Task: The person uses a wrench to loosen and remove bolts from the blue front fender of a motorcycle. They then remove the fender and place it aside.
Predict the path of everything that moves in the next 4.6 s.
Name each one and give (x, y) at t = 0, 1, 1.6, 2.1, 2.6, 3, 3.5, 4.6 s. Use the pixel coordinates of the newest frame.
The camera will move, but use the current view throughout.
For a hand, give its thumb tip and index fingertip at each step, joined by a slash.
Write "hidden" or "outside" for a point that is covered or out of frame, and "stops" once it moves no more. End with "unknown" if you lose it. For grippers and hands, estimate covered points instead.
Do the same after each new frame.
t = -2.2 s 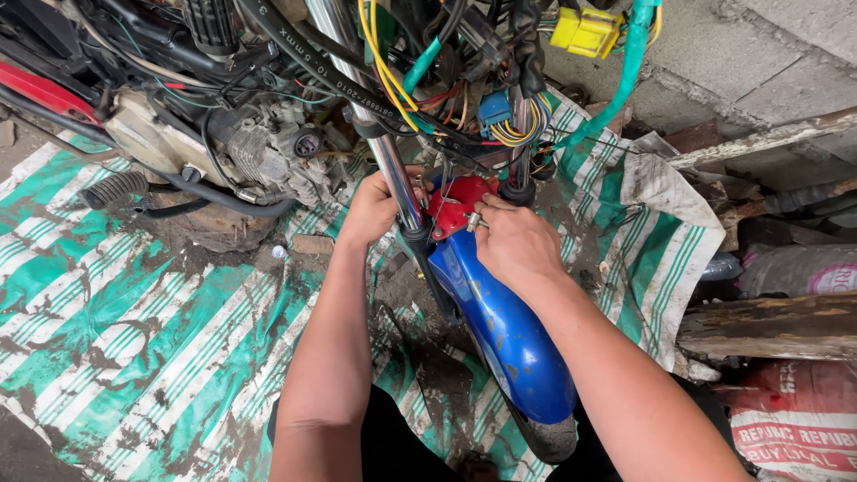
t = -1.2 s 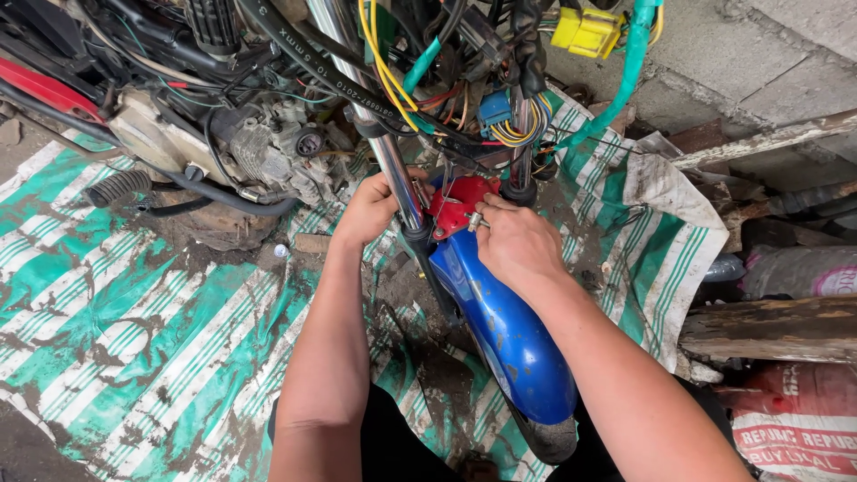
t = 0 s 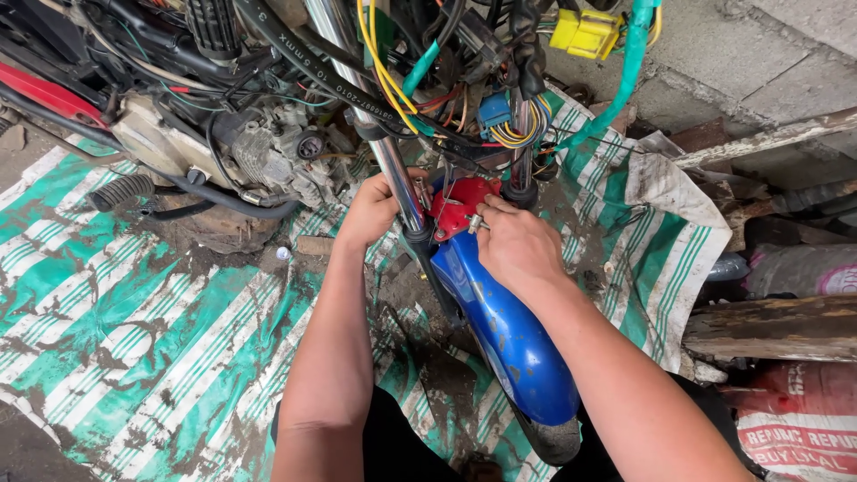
long chrome socket: (423, 194) (422, 193) (422, 194) (423, 194) (383, 191) (352, 190) hidden (422, 242)
short metal socket adapter: (475, 224) (476, 223) (477, 222) (477, 222) (477, 222) (476, 222) (473, 220) (458, 234)
left hand: (421, 190)/(427, 173) (423, 190)/(428, 176) (425, 195)/(429, 174) (429, 200)/(431, 173) (431, 202)/(423, 159) (348, 158)/(355, 174) (440, 239)/(449, 227) (412, 211)/(414, 204)
right hand: (486, 230)/(479, 213) (486, 229)/(479, 213) (488, 228)/(480, 213) (488, 228)/(480, 212) (487, 229)/(481, 211) (485, 227)/(479, 210) (483, 224)/(477, 207) (438, 254)/(452, 248)

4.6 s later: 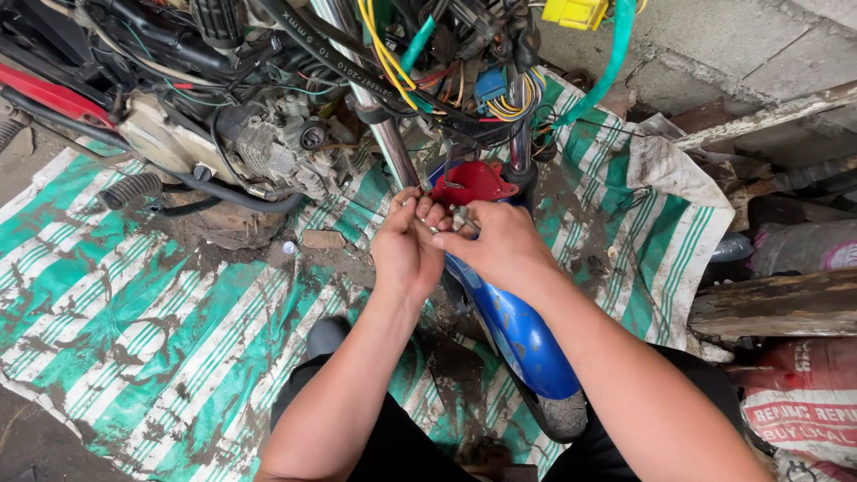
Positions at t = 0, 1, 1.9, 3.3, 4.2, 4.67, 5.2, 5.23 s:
long chrome socket: (426, 229) (436, 202) (427, 210) (439, 202) hidden hidden (435, 204) (435, 204)
short metal socket adapter: (461, 220) (483, 188) stops
left hand: (415, 199)/(416, 192) (448, 205)/(438, 190) (449, 203)/(448, 196) (452, 208)/(439, 194) (453, 205)/(447, 195) (453, 204)/(443, 190) (454, 206)/(436, 196) (454, 206)/(437, 195)
right hand: (442, 240)/(456, 234) (483, 193)/(493, 200) (497, 188)/(505, 198) stops

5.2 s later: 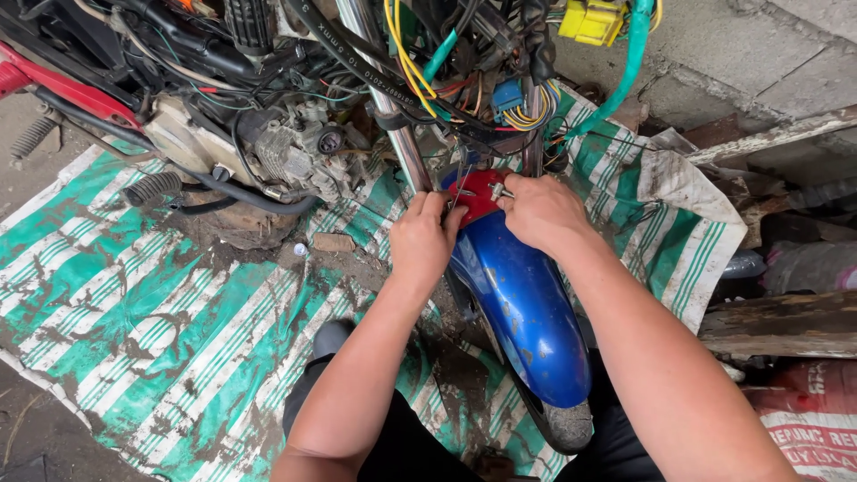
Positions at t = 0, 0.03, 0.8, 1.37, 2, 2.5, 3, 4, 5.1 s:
left hand: (467, 209)/(450, 198) (467, 209)/(450, 198) (464, 208)/(457, 190) (468, 211)/(454, 192) (464, 213)/(460, 189) (459, 213)/(456, 192) (458, 213)/(460, 190) (454, 218)/(465, 190) (461, 219)/(453, 192)

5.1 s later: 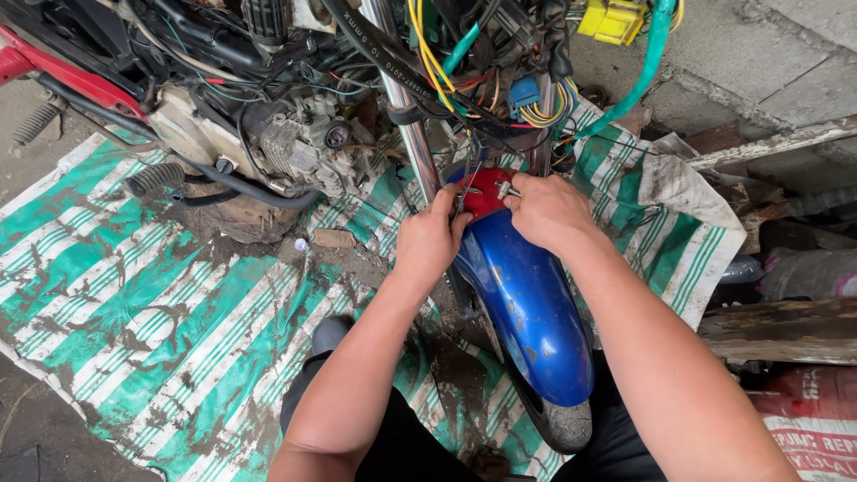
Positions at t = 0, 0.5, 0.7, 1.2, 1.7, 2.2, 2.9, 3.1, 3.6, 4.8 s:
long chrome socket: (459, 204) (460, 205) (463, 207) (462, 205) (457, 212) (440, 199) (626, 392) (720, 440) (733, 462) (745, 477)
short metal socket adapter: (506, 190) (507, 190) (508, 190) (506, 190) (507, 190) (510, 184) (711, 443) outside outside outside
left hand: (465, 217)/(458, 189) (467, 222)/(459, 190) (471, 220)/(464, 189) (475, 217)/(459, 202) (468, 221)/(462, 207) (459, 204)/(448, 195) (654, 408)/(636, 401) (752, 456)/(726, 447) outside/(734, 472) outside
right hand: (520, 193)/(522, 200) (519, 194)/(523, 201) (520, 194)/(524, 202) (519, 194)/(523, 201) (519, 193)/(522, 201) (513, 191)/(524, 202) (722, 447)/(705, 441) outside outside outside

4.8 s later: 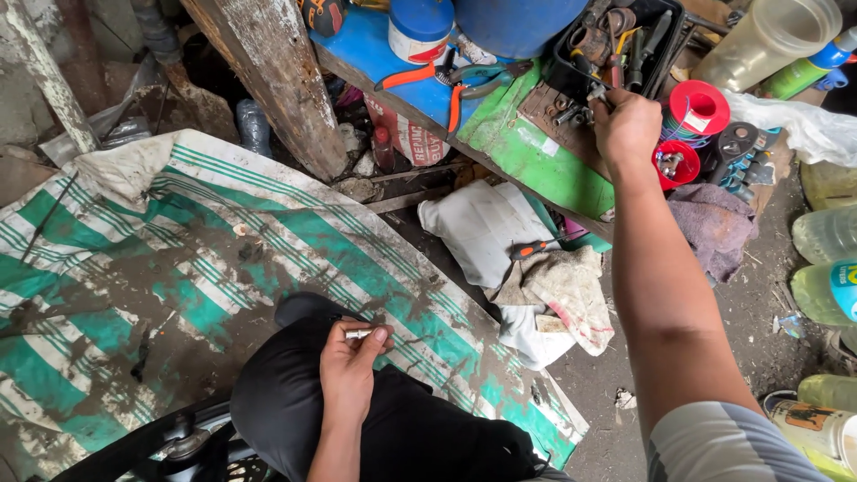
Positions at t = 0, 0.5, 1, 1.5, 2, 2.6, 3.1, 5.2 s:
long chrome socket: (359, 333) (355, 326) (359, 335) (361, 348) (355, 352) (359, 336) (365, 343) hidden
short metal socket adapter: (597, 95) (607, 108) (456, 220) (366, 324) (499, 77) hidden hidden outside
left hand: (381, 331)/(372, 332) (369, 322)/(371, 325) (371, 329)/(372, 329) (353, 342)/(349, 314) (350, 347)/(355, 326) (354, 330)/(359, 313) (358, 332)/(364, 320) outside
right hand: (597, 102)/(602, 104) (605, 116)/(604, 130) (452, 219)/(462, 237) (370, 330)/(371, 332) (524, 102)/(507, 99) (532, 92)/(522, 89) (598, 118)/(587, 117) outside

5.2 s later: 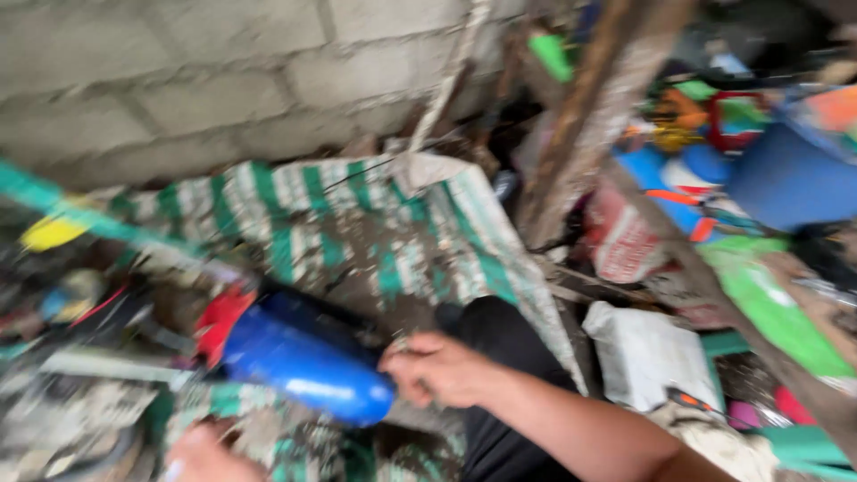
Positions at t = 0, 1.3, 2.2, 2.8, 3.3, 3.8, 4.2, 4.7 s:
blue motorcycle fender with red bracket: (288, 355) (290, 370) (292, 367) (294, 369) (302, 367) (324, 376) (346, 379) (367, 389)
short metal socket adapter: (398, 347) hidden (365, 342) (369, 344) (384, 338) (417, 353) (456, 357) (485, 359)
left hand: (210, 431)/(228, 425) (216, 378)/(246, 403) (241, 377)/(274, 390) (244, 381)/(276, 391) (252, 380)/(278, 393) (274, 397)/(267, 405) (289, 414)/(292, 405) (343, 432)/(318, 418)
right hand: (392, 367)/(389, 373) (347, 332)/(382, 333) (344, 341)/(375, 353) (345, 346)/(375, 357) (363, 342)/(391, 353) (397, 355)/(420, 365) (433, 358)/(439, 364) (463, 356)/(486, 375)

